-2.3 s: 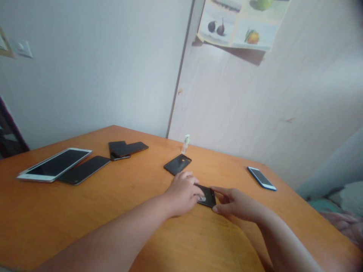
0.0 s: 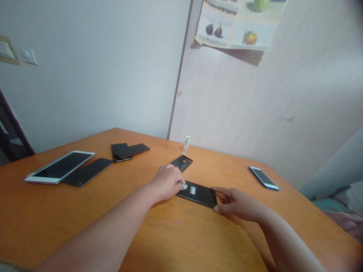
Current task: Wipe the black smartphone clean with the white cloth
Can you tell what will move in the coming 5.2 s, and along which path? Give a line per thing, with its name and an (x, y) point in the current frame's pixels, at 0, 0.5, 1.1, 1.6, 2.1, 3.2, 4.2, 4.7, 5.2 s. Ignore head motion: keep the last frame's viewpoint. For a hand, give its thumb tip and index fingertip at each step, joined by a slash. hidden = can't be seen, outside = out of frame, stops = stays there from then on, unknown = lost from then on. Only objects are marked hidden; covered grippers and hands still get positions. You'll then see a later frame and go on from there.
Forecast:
small white cloth: (184, 186) (186, 195) (193, 196) (186, 184) (192, 179) (206, 188) (213, 186) (200, 193) hidden
left hand: (184, 187)/(186, 188) (185, 196)/(188, 196) (191, 196)/(193, 197) (186, 186)/(187, 186) (193, 179)/(195, 180) (203, 191)/(203, 190) (194, 213)/(190, 189) (192, 213)/(188, 191) (193, 210)/(188, 190)
right hand: (219, 211)/(209, 190) (219, 211)/(208, 191) (219, 211)/(208, 190) (219, 211)/(209, 190) (219, 211)/(212, 188) (204, 191)/(203, 194) (214, 187)/(213, 188) (203, 195)/(198, 194) (191, 205)/(184, 190)

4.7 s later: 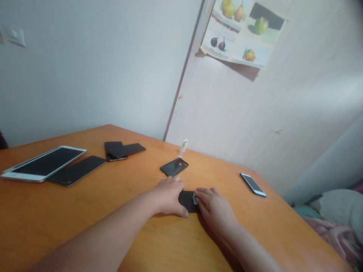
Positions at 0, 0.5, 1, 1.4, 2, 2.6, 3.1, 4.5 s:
right hand: (199, 199)/(193, 198) (187, 210)/(180, 194) (190, 208)/(185, 194) (207, 216)/(199, 202) (202, 209)/(201, 193) (200, 215)/(206, 195) (200, 215)/(207, 195) (199, 213)/(209, 196)

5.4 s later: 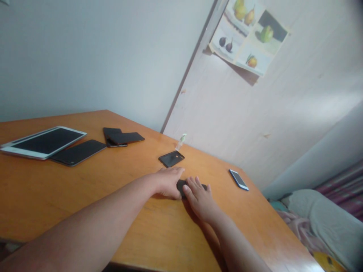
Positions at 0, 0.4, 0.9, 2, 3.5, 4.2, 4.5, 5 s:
left hand: (181, 198)/(185, 171) (181, 200)/(185, 173) (180, 199)/(183, 184) (181, 200)/(183, 184) (178, 196)/(184, 173) (177, 194)/(184, 180) (176, 195)/(184, 180) (179, 193)/(185, 175)
right hand: (183, 188)/(185, 180) (187, 189)/(188, 181) (192, 197)/(193, 185) (200, 211)/(199, 197) (195, 193)/(187, 184) (201, 185)/(201, 186) (196, 185)/(193, 188) (187, 185)/(184, 184)

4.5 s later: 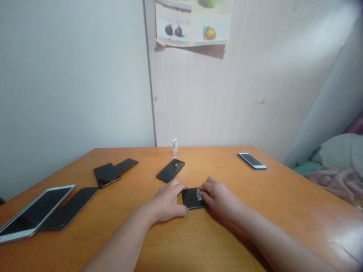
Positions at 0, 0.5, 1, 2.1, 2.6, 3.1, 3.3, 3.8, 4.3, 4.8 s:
small white cloth: (200, 192) hidden hidden (209, 196) (212, 196) (219, 186) (208, 191) (208, 187) (215, 183) (215, 186)
right hand: (203, 191)/(202, 196) (191, 198)/(189, 196) (210, 186)/(209, 188) (214, 200)/(212, 200) (217, 198)/(215, 198) (222, 189)/(222, 189) (213, 191)/(212, 191) (210, 187)/(210, 188) (218, 186)/(216, 186) (219, 188)/(216, 187)

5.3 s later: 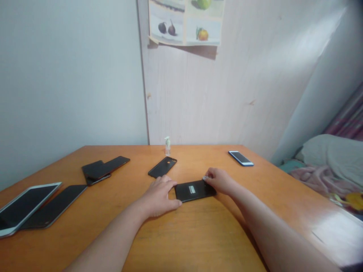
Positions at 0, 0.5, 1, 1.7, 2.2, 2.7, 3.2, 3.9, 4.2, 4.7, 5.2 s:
black smartphone with white sticker: (195, 190) (193, 185) (191, 179) (193, 179) (193, 178) (193, 179) (193, 180) (191, 178) (191, 178) (193, 178) (193, 180)
small white cloth: (205, 178) (206, 171) (205, 165) (204, 165) (207, 162) (191, 172) (187, 174) (205, 175) (205, 171) (183, 176) (202, 164)
left hand: (181, 204)/(179, 187) (179, 200)/(179, 183) (178, 182)/(177, 183) (184, 186)/(183, 188) (184, 186)/(183, 188) (184, 187)/(184, 189) (184, 187)/(182, 189) (180, 184)/(179, 186) (181, 184)/(180, 186) stops
right hand: (206, 179)/(207, 180) (204, 171)/(205, 173) (206, 165)/(205, 168) (205, 165)/(204, 170) (207, 162)/(207, 167) (194, 174)/(193, 179) (192, 175)/(190, 179) (207, 174)/(207, 177) (207, 170)/(206, 173) (188, 179)/(183, 181) (208, 165)/(204, 166)

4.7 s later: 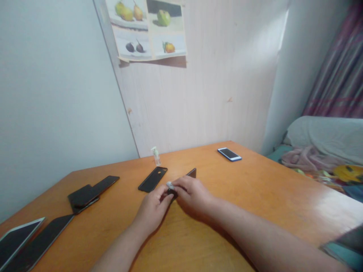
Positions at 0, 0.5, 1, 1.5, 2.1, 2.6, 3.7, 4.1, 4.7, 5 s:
small white cloth: (170, 185) (189, 169) (175, 186) (171, 186) hidden hidden (172, 186) (168, 194) (180, 183) (168, 195)
left hand: (173, 195)/(175, 194) (172, 194)/(172, 195) (173, 193)/(169, 196) (172, 192)/(168, 195) (169, 191)/(166, 195) (170, 192)/(167, 195) (169, 190)/(165, 194) stops
right hand: (175, 188)/(171, 190) (195, 169)/(191, 170) (179, 188)/(180, 190) (176, 190)/(170, 189) (183, 185)/(180, 174) unknown

